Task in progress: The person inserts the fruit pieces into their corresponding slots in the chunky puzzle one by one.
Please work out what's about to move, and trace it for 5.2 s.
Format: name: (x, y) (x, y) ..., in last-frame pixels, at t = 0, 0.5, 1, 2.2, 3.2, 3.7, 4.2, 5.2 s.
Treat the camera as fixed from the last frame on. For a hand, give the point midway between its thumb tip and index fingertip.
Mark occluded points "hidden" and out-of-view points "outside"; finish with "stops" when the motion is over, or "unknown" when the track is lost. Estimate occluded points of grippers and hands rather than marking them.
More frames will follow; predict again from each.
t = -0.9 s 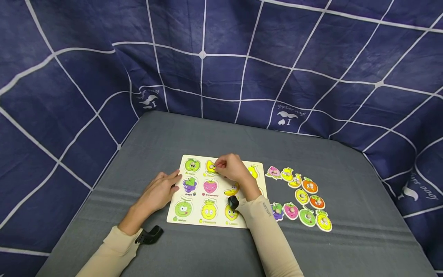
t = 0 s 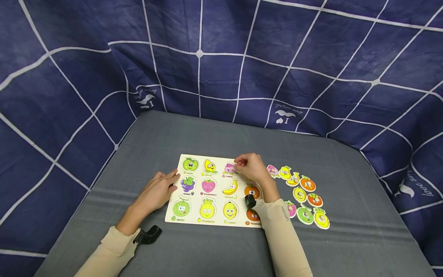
pink peach puzzle piece: (273, 171) hidden hidden (271, 171) (271, 170) (270, 167) (260, 167) (242, 166)
right hand: (233, 166) (244, 168) (254, 166) (273, 171) (272, 172) (272, 170) (262, 170) (243, 168)

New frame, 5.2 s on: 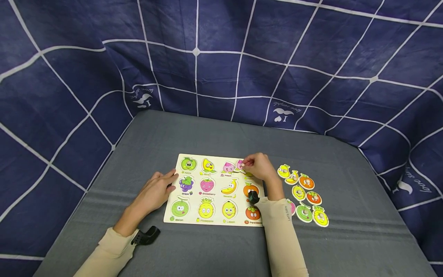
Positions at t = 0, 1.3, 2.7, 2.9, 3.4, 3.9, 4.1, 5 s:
pink peach puzzle piece: (240, 165) (229, 167) stops
right hand: (241, 168) (228, 170) (240, 167) (243, 168) (254, 168) (264, 167) (270, 167) (286, 171)

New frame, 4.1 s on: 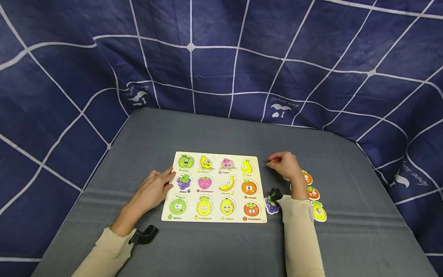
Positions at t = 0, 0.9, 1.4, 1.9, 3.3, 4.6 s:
yellow pear puzzle piece: hidden (281, 167) (281, 167) (281, 166) (259, 164) (247, 165)
right hand: (267, 164) (284, 167) (284, 169) (283, 170) (260, 167) (246, 169)

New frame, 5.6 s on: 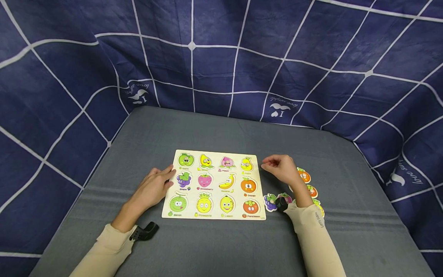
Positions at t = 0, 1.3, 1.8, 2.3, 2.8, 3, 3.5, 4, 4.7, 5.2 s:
purple grape puzzle piece: (271, 202) (270, 203) (270, 202) (271, 200) (267, 197) (262, 196) (250, 192) (240, 189) (227, 186) (220, 184)
right hand: (261, 166) (272, 206) (271, 207) (273, 204) (269, 201) (264, 200) (251, 196) (239, 192) (227, 189) (220, 188)

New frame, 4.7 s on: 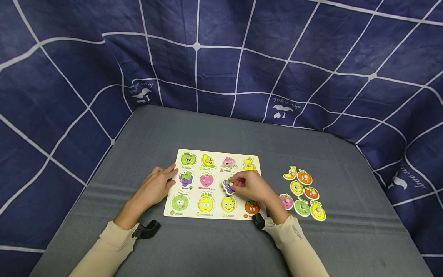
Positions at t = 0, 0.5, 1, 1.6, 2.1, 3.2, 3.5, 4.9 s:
purple grape puzzle piece: (229, 186) (222, 184) (215, 183) (207, 181) (201, 181) (187, 180) stops
right hand: (229, 188) (222, 187) (215, 186) (207, 183) (200, 183) (187, 181) (184, 181) (188, 177)

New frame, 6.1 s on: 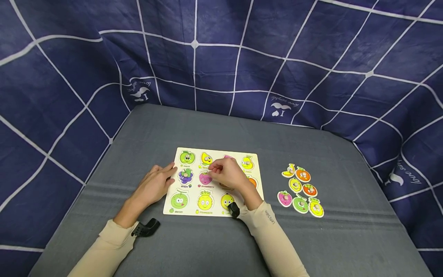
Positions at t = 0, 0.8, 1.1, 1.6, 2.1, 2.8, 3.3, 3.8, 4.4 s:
right hand: (206, 175) (224, 178) (229, 178) (241, 183) (250, 186) (265, 188) (275, 193) (285, 199) (288, 202)

